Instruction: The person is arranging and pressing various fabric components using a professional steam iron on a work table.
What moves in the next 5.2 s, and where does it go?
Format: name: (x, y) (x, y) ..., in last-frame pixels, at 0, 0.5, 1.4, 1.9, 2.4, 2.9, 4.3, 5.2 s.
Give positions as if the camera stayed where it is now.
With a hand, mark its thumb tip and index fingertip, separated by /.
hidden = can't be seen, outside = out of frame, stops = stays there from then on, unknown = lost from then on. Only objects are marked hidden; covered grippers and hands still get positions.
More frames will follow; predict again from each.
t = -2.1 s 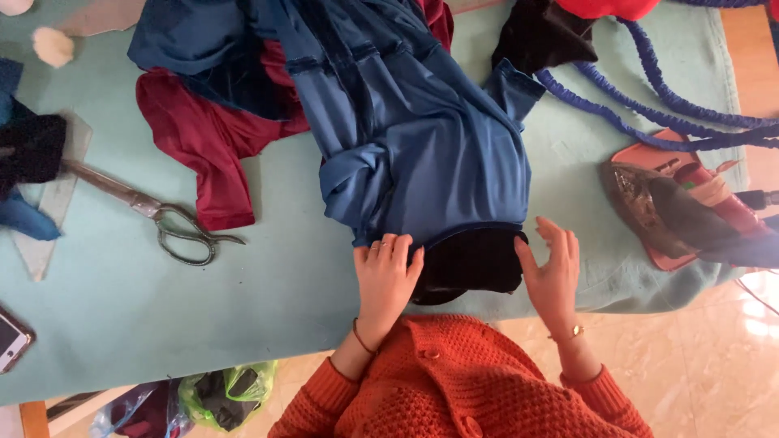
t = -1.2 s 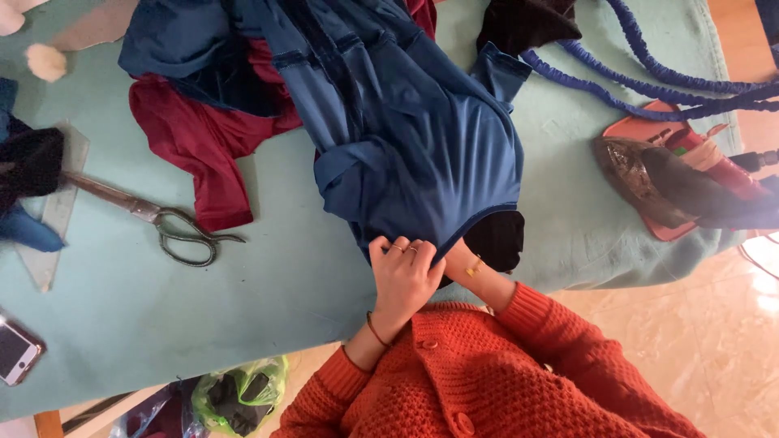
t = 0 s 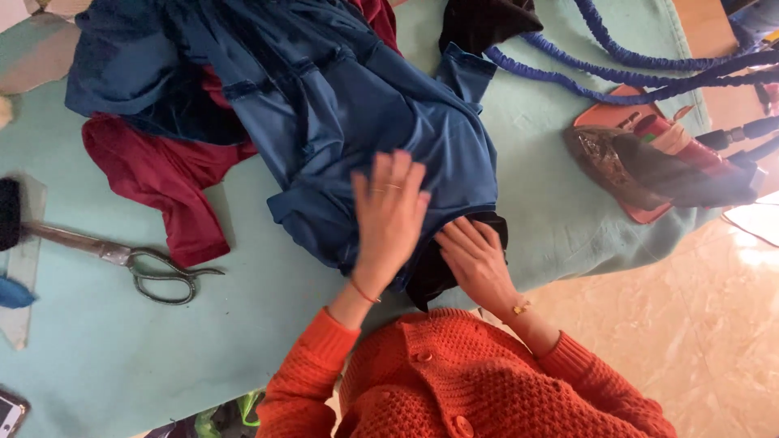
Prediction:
left hand: (428, 193)/(423, 164) (424, 222)/(416, 207) (431, 262)/(407, 236) (354, 135)/(346, 144) (396, 147)/(383, 125) (435, 217)/(423, 212) (439, 218)/(426, 221) (395, 242)/(339, 202)
right hand: (440, 251)/(435, 233) (434, 230)/(432, 220) (499, 211)/(491, 205) (476, 109)/(483, 128) (494, 118)/(493, 101) (454, 240)/(450, 228) (431, 257)/(434, 220) (474, 231)/(472, 219)

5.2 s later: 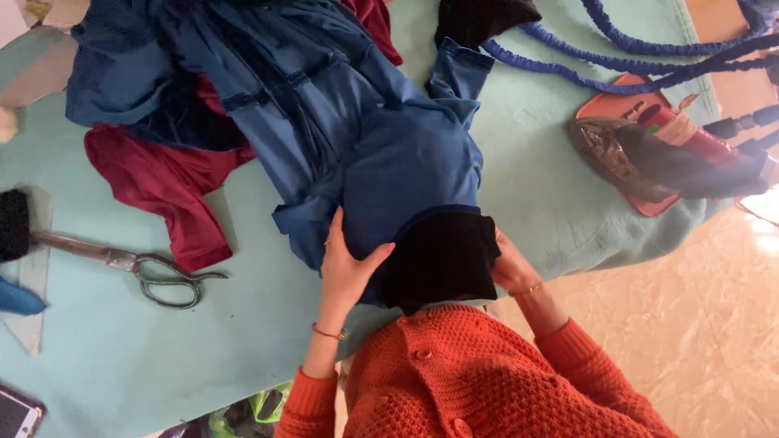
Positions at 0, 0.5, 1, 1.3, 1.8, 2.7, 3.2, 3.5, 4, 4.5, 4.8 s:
blue velvet dress: (341, 128) (350, 140) (361, 148) (355, 143) (354, 142) (355, 147) (353, 150) (353, 153) (354, 150) (354, 135) (355, 141)
left hand: (393, 246)/(337, 207) (373, 247)/(353, 233) (373, 248)/(377, 242) (365, 247)/(343, 233) (436, 307)/(426, 299) (435, 283)/(419, 247) (410, 300)/(392, 293) (400, 300)/(391, 307) (415, 290)/(401, 303) (456, 270)/(447, 224) (492, 237)/(484, 194)
right hand: (475, 230)/(473, 218) (494, 224)/(495, 213) (539, 215)/(547, 201) (505, 222)/(500, 205) (505, 239)/(495, 236) (459, 253)/(468, 223) (414, 292)/(410, 268) (409, 300)/(407, 272) (427, 344)/(416, 312) (476, 267)/(470, 238) (501, 107)/(498, 93)

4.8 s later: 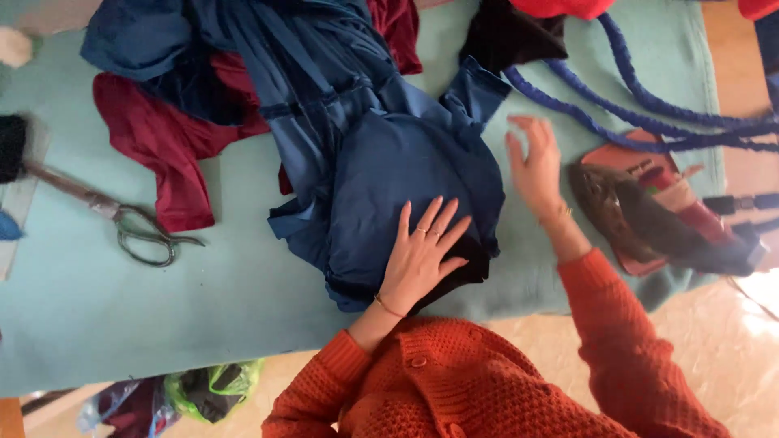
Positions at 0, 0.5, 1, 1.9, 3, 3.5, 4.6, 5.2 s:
black pressing cloth: (511, 34) (514, 41) (670, 381) (423, 252) (339, 278) stops
steam iron with red handle: (657, 217) (657, 217) (657, 217) (657, 217) (614, 242) (432, 254) (460, 245) (444, 257)
left hand: (470, 261)/(471, 217) (457, 297)/(469, 272) (527, 346)/(527, 282) (320, 235)/(316, 226) (358, 267)/(345, 236) (331, 259)/(323, 231) (306, 256)/(322, 233) (308, 256)/(322, 233)
right hand: (507, 135)/(506, 120) (561, 32)/(554, 25) (538, 296)/(535, 289) (510, 196)/(517, 183) (599, 230)/(607, 210) (391, 271)/(416, 246) (431, 269)/(453, 238) (416, 278)/(436, 246)

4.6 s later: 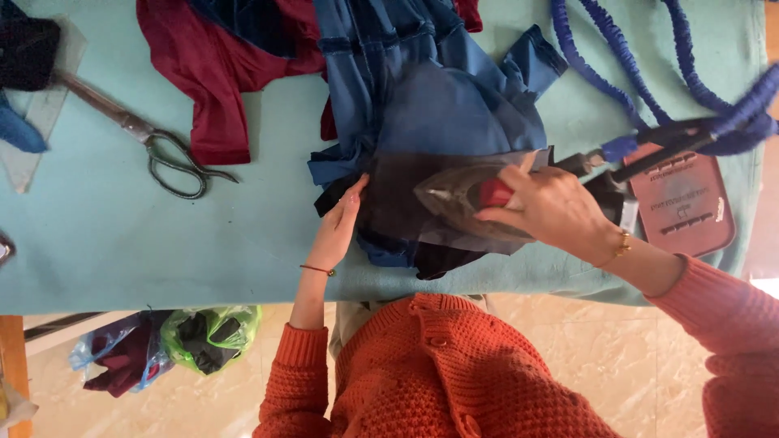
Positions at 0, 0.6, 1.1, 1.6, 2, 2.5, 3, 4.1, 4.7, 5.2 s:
blue velvet dress: (408, 79) (408, 79) (408, 79) (408, 79) (408, 79) (408, 79) (415, 104) (427, 101) (424, 91) (412, 100)
black pressing cloth: (408, 201) (408, 201) (408, 201) (408, 201) (481, 193) (658, 126) (621, 86) stops
steam iron with red handle: (511, 201) (497, 209) (555, 216) (703, 215) (698, 210) stops
left hand: (354, 193)/(366, 176) (355, 194)/(366, 176) (367, 195)/(367, 174) (389, 167)/(383, 143) (434, 189)/(430, 198) (462, 235)/(458, 189) (406, 222)/(397, 195) (420, 156)/(373, 126) (402, 169)/(391, 172) (459, 250)/(439, 223)
right hand: (480, 221)/(508, 191) (465, 227)/(491, 196) (530, 226)/(557, 202) (700, 169)/(704, 179) (602, 196)/(612, 165) (703, 113)/(715, 82) (489, 141)/(503, 145) (516, 245)/(515, 244) (547, 171)/(551, 162) (557, 130)/(534, 135)

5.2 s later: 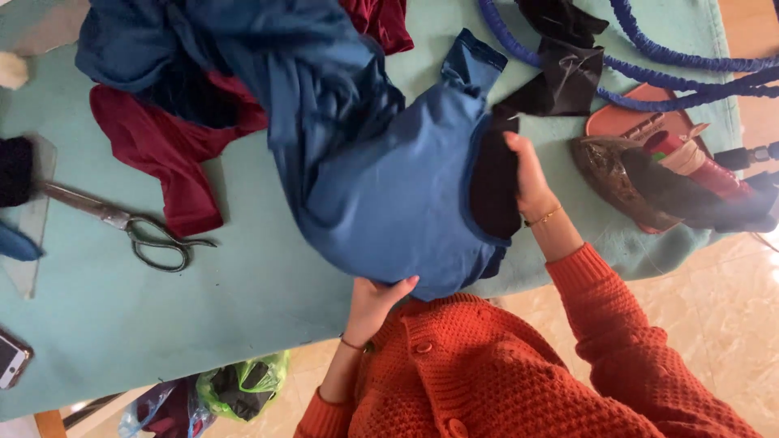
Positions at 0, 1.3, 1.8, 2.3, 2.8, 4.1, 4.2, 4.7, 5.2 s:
blue velvet dress: (353, 140) (335, 127) (335, 132) (333, 135) (336, 140) stops
left hand: (425, 276)/(405, 251) (439, 167)/(435, 170) (445, 165)/(437, 158) (445, 146)/(443, 153) (388, 196)/(373, 182) (439, 207)/(430, 165) (453, 209)/(441, 162) (461, 243)/(429, 191) (485, 224)/(469, 167)
right hand: (502, 133)/(486, 139) (452, 157)/(455, 152) (458, 166)/(457, 168) (455, 168)/(453, 174) (463, 165)/(468, 156) (474, 209)/(480, 178) (485, 179)/(484, 149) (491, 174)/(494, 140) (519, 131)/(533, 108)

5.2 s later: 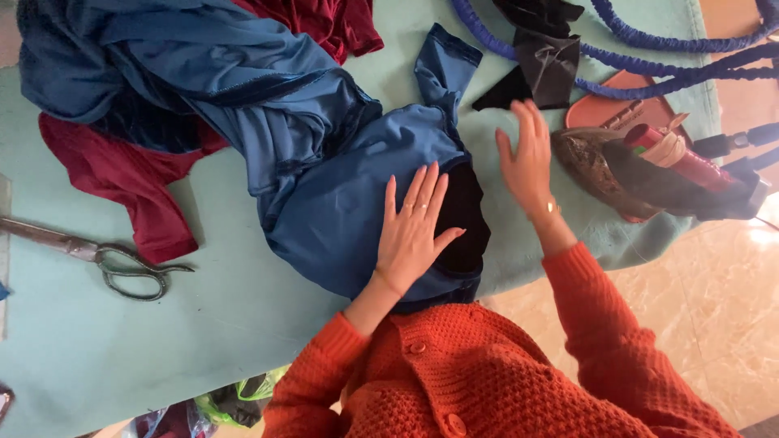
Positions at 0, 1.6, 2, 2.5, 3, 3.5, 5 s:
black pressing cloth: (539, 63) (420, 124) (419, 202) (371, 217) stops
steam iron with red handle: (645, 170) (645, 170) (656, 177) (643, 169) (476, 172) (499, 153) (466, 175)
left hand: (470, 234)/(450, 177) (280, 205)/(286, 183) (427, 285)/(417, 262) (452, 226)/(436, 181) (395, 248)/(348, 225) (356, 254)/(325, 230) (340, 256)/(334, 244)
right hand: (500, 132)/(512, 108) (584, 49)/(557, 32) (573, 158)/(571, 134) (633, 167)/(631, 133) (457, 189)/(466, 160) (489, 171)/(498, 141) (449, 201)/(463, 165)

